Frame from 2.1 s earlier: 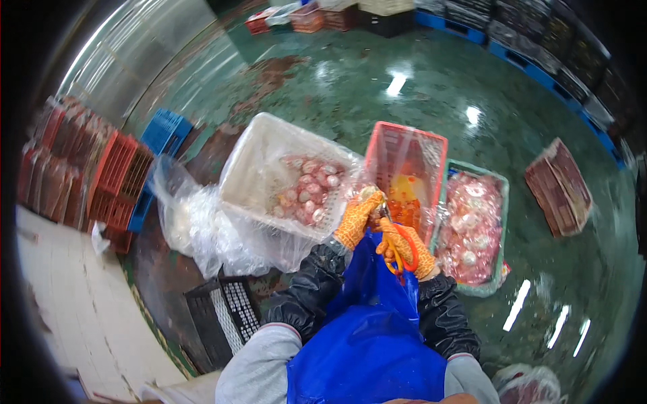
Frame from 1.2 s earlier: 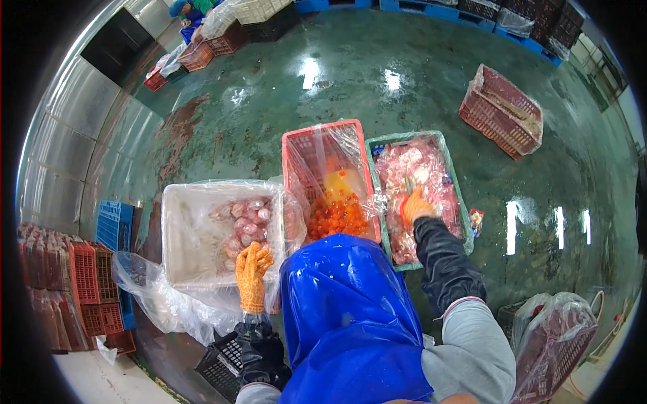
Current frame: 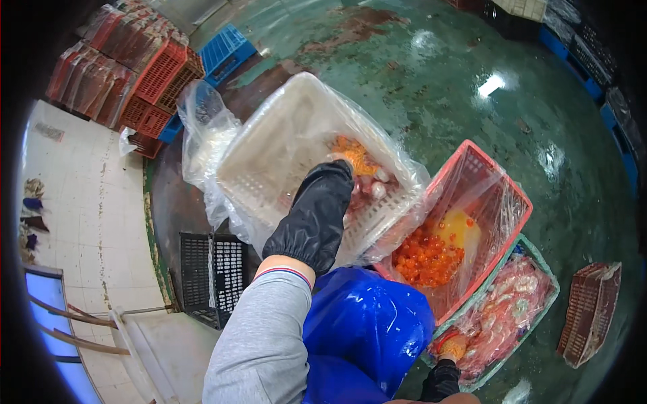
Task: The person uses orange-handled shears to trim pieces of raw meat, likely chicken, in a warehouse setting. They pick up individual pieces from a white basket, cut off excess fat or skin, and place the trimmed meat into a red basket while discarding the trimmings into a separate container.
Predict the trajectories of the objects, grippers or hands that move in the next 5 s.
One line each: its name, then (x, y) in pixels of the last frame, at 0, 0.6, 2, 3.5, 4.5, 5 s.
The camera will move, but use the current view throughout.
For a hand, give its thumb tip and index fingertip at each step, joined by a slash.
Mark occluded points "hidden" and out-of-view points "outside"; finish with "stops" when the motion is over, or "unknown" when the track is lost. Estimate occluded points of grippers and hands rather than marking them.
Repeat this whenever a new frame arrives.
orange-handled shears: hidden (455, 325) (419, 335) (389, 342) (394, 315) (429, 378)
plastic-wrapped round food piece: hidden (345, 200) (397, 306) (392, 288) (399, 252) (481, 321)
left hand: (375, 171)/(373, 158) (358, 196)/(351, 184) (382, 291)/(402, 291) (391, 279)/(397, 294) (414, 269)/(410, 244) (478, 345)/(481, 307)
right hand: (442, 339)/(454, 335) (452, 329)/(468, 321) (402, 324)/(427, 310) (384, 344)/(378, 329) (405, 303)/(386, 307) (425, 374)/(414, 371)

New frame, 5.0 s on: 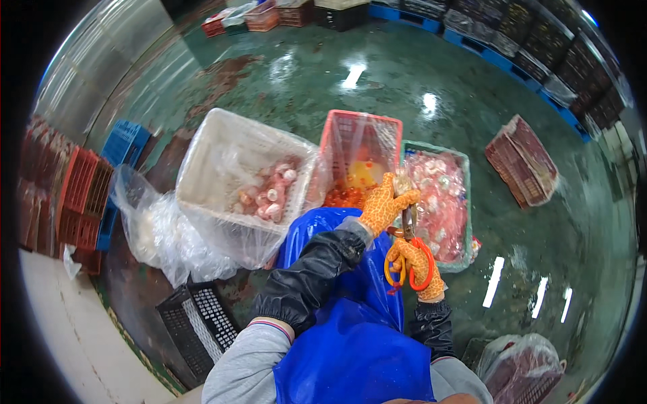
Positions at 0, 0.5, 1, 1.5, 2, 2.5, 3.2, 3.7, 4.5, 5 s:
orange-handled shears: (408, 245) (429, 276) (412, 257) (366, 225) (377, 215) (373, 221) (350, 238) (352, 237) (353, 218) (405, 246)
plastic-wrapped round food piece: hidden hidden hidden (285, 189) (342, 204) (325, 206) (326, 201) (323, 202) (325, 184) hidden
left hand: (414, 196)/(398, 182) (263, 176)/(251, 176) (289, 210)/(286, 206) (279, 185)/(284, 174) (321, 205)/(338, 194) (314, 201)/(326, 209) (323, 205)/(320, 194) (318, 194)/(324, 195) (329, 183)/(324, 185) (276, 194)/(257, 194)
right hand: (402, 243)/(394, 252) (428, 267)/(423, 261) (406, 250)/(405, 238) (360, 229)/(368, 204) (359, 219)/(370, 198) (354, 226)/(358, 211) (335, 246)/(339, 224) (352, 234)/(337, 237) (359, 198)/(336, 215) (405, 232)/(397, 225)

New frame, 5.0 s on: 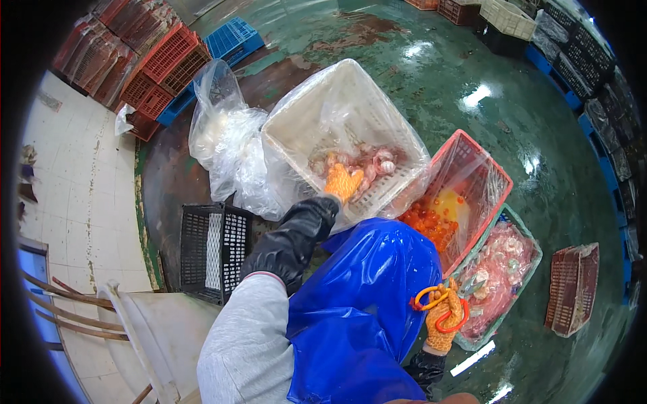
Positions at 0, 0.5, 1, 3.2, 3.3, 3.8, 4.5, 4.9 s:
orange-handled shears: (448, 304) (447, 296) (420, 258) (424, 275) (427, 267) (427, 258) (419, 256) (429, 244)
plastic-wrapped round food piece: hidden (343, 163) (416, 219) (418, 219) (421, 211) (421, 202) (426, 201) (434, 191)
left hand: (365, 177)/(346, 163) (350, 169)/(350, 168) (382, 208)/(402, 206) (415, 214)/(424, 219) (422, 208)/(425, 215) (428, 202)/(424, 208) (429, 203)/(418, 200) (438, 199)/(428, 187)
right hand: (457, 293)/(454, 281) (446, 284)/(450, 270) (421, 255)/(439, 237) (449, 267)/(404, 260) (451, 258)/(407, 254) (423, 255)/(413, 253) (423, 244)/(408, 250) (442, 225)/(422, 229)

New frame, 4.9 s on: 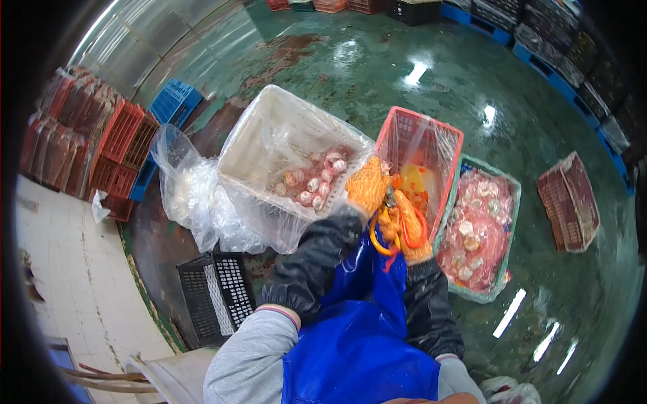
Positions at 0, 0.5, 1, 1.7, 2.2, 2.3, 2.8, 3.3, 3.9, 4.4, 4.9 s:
orange-handled shears: (394, 217) (444, 261) (455, 296) (458, 282) (428, 253) (419, 250) (415, 222) (411, 237) (397, 251) stops
plastic-wrapped round food piece: hidden hidden hidden (325, 179) (317, 174) (336, 179) (380, 230) (390, 214) (358, 187) (370, 190) (373, 194)
left hand: (388, 175)/(376, 169) (474, 230)/(474, 209) (300, 173)/(297, 159) (327, 176)/(324, 176) (300, 174)/(309, 170) (312, 177)/(324, 170) (364, 212)/(385, 206) (393, 223)/(397, 227) (351, 185)/(362, 188) (373, 191)/(381, 193) (365, 184)/(375, 188)
right hand: (399, 195)/(382, 207) (442, 250)/(434, 252) (448, 289)/(452, 280) (451, 276)/(456, 266) (419, 250)/(426, 232) (412, 237)/(427, 211) (407, 219)/(406, 214) (400, 231)/(416, 213) (379, 253)/(389, 232) (377, 244)/(384, 225) (401, 234)/(380, 235)

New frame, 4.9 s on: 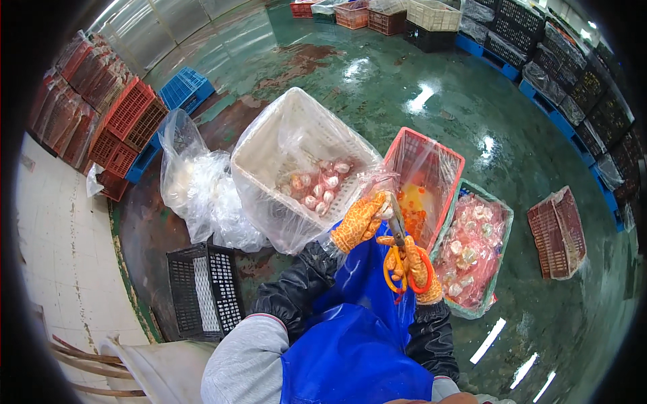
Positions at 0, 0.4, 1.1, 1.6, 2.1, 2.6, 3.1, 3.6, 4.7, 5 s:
orange-handled shears: (402, 252) (396, 246) (402, 239) (425, 253) (443, 295) (416, 245) (420, 259) (407, 243) (397, 255) (402, 252)
plastic-wrapped round food piece: (382, 203) (384, 200) (381, 192) (426, 202) hidden hidden hidden hidden hidden hidden
plastic-wrapped round food piece: hidden hidden hidden hidden hidden (358, 185) (393, 241) (391, 229) (386, 208) (382, 208)
left hand: (376, 193)/(385, 198) (384, 195)/(394, 207) (389, 198)/(392, 192) (414, 210)/(414, 206) (330, 198)/(319, 190) (334, 185)/(348, 183) (364, 218)/(378, 224) (392, 240)/(393, 246) (383, 215)/(384, 214) (381, 205)/(384, 216)
right hand: (408, 241)/(386, 242) (383, 244)/(394, 227) (420, 218)/(384, 227) (432, 240)/(417, 240) (451, 286)/(447, 279) (410, 235)/(424, 216) (423, 243)/(408, 237) (396, 240)/(411, 223) (385, 253)/(392, 237) (397, 250)/(387, 247)

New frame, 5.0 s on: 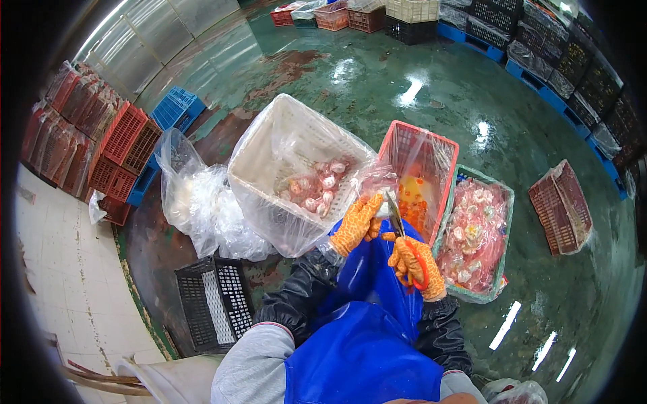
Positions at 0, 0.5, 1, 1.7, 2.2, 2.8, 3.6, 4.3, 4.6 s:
orange-handled shears: (404, 242) (402, 236) (417, 232) (453, 267) (439, 257) (425, 233) (417, 229) (394, 249) (396, 246)
plastic-wrapped round food piece: (379, 202) (378, 194) (405, 184) hidden hidden hidden hidden hidden hidden
plastic-wrapped round food piece: hidden hidden hidden hidden (330, 177) (378, 200) (388, 236) (380, 205) (384, 206)
left hand: (378, 198)/(383, 209) (382, 193)/(383, 194) (381, 188)/(382, 193) (324, 193)/(318, 184) (328, 184)/(328, 184) (345, 201)/(358, 207) (397, 227)/(400, 237) (376, 203)/(379, 204) (380, 204)/(382, 203)
right hand: (399, 241)/(389, 240) (419, 214)/(379, 227) (429, 214)/(401, 219) (453, 261)/(450, 250) (435, 248)/(432, 240) (411, 222)/(422, 206) (402, 234)/(407, 214) (380, 251)/(388, 234) (383, 244)/(388, 228)

